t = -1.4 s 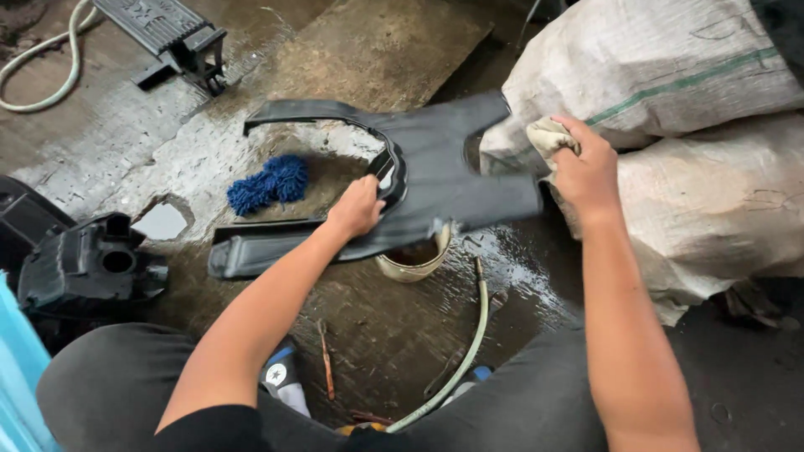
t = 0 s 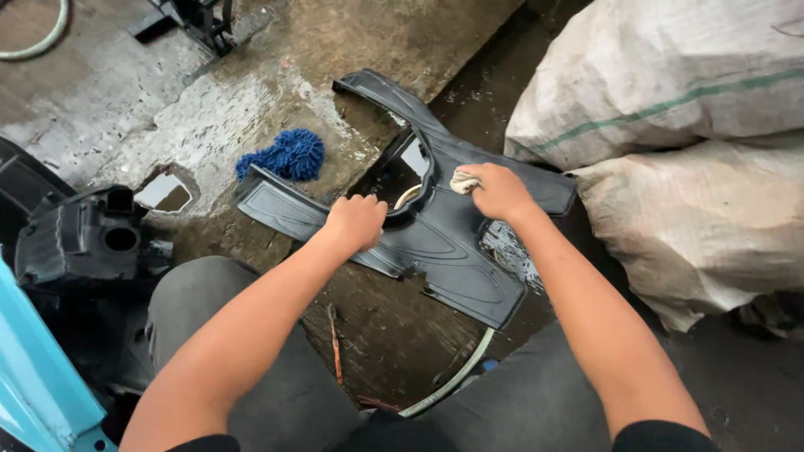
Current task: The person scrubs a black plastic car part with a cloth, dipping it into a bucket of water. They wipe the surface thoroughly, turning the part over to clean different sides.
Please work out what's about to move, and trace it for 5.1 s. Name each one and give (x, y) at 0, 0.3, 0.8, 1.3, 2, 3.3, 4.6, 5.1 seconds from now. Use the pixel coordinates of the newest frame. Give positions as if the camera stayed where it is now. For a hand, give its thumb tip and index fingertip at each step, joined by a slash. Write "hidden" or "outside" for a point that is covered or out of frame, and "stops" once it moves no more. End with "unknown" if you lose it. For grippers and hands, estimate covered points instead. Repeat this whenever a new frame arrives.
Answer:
black plastic body panel: (446, 211) (443, 222) (460, 189) (460, 180) (426, 220) (447, 192) (451, 175) (445, 207)
cream cleaning cloth: (465, 182) (454, 184) (425, 222) (425, 213) (425, 160) (487, 284) (424, 209) (498, 191)
left hand: (376, 235)/(375, 208) (378, 219)/(371, 208) (382, 218)/(375, 204) (384, 217)/(378, 202) (408, 136)/(427, 149) (380, 204)/(396, 193) (414, 225)/(415, 223) (402, 247)/(405, 226)
right hand: (481, 190)/(458, 173) (461, 200)/(445, 183) (433, 232)/(420, 223) (437, 218)/(419, 211) (420, 170)/(424, 146) (502, 285)/(473, 295) (433, 230)/(417, 197) (513, 200)/(489, 185)

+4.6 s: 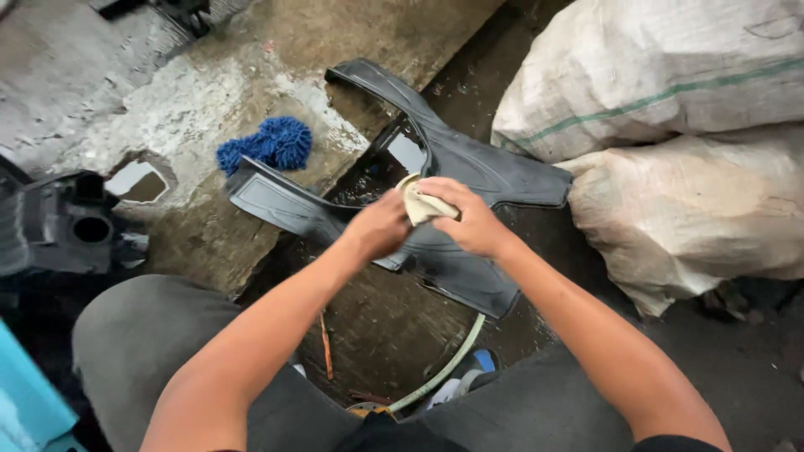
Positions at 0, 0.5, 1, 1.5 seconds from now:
black plastic body panel: (455, 169) (444, 200) stops
cream cleaning cloth: (425, 203) (497, 185) (461, 237) (491, 203)
left hand: (413, 219)/(413, 216) (398, 240)/(401, 219) (398, 244)/(394, 219) (401, 273)/(394, 218)
right hand: (435, 225)/(419, 192) (511, 194)/(488, 179) (481, 240)/(448, 238) (506, 210)/(481, 197)

